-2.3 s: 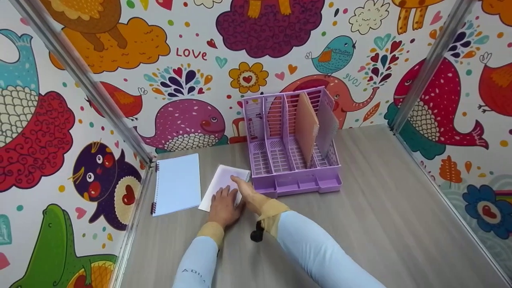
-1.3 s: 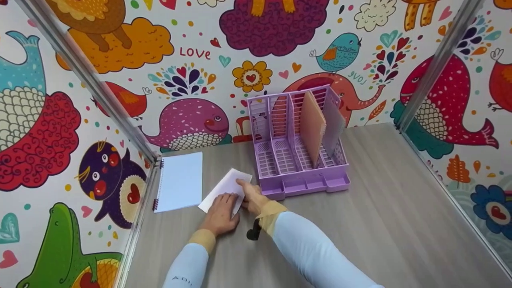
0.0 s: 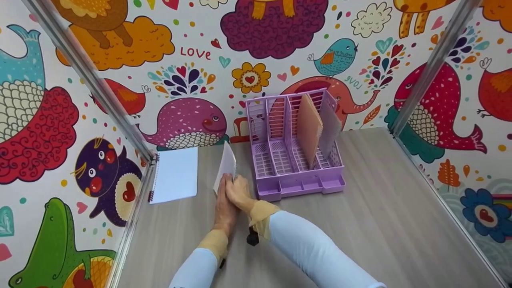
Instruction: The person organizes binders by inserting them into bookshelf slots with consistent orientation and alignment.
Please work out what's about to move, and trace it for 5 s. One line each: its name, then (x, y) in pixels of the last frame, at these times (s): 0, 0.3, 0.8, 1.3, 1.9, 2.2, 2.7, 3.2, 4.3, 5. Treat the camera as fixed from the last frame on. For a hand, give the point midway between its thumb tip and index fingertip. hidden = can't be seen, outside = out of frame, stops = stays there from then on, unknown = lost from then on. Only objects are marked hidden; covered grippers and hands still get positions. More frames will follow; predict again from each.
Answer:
translucent lilac-white binder: (226, 169) (232, 163) (236, 150) (247, 141) (258, 123) (274, 118) (319, 113) (355, 97) (330, 124) (332, 132)
left hand: (231, 186) (239, 184) (245, 180) (258, 175) (259, 177) stops
right hand: (229, 182) (234, 177) (242, 165) (250, 155) (262, 137) (279, 134) (323, 120) (357, 104) (335, 144) (330, 153)

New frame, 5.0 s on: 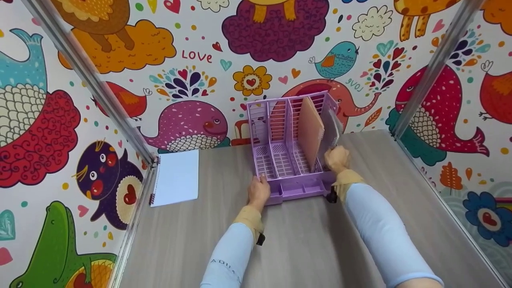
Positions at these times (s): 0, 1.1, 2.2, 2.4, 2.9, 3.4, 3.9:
light blue spiral binder: (175, 178) (175, 178) (175, 178) (175, 178) (176, 177) (179, 179) (184, 184)
left hand: (262, 181) (252, 178) (192, 186) (188, 184) (192, 194) (197, 198) (204, 199)
right hand: (331, 156) (327, 157) (340, 169) stops

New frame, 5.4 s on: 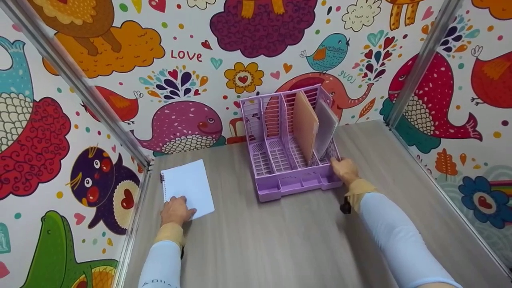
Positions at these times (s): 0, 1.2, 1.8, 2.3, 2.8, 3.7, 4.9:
light blue spiral binder: (187, 190) (191, 196) (195, 196) (204, 196) (209, 174) (255, 127) (288, 123)
left hand: (190, 210) (178, 203) (180, 205) (195, 203) (201, 179) (265, 149) (291, 138)
right hand: (336, 163) (335, 164) (335, 164) (334, 165) (335, 165) (335, 166) (326, 169)

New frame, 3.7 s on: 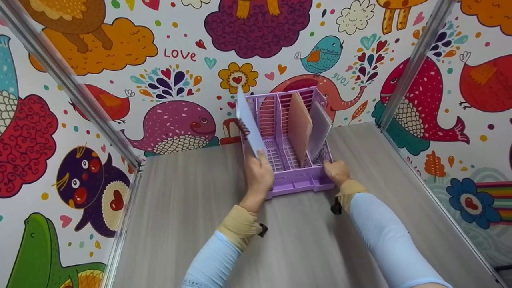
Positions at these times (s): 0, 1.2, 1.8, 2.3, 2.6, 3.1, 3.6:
light blue spiral binder: (249, 128) (282, 125) (276, 125) (278, 124) (279, 125) (279, 132) hidden
left hand: (259, 150) (285, 140) (275, 138) (276, 137) (280, 138) (280, 155) unknown
right hand: (328, 168) (319, 170) (308, 172) stops

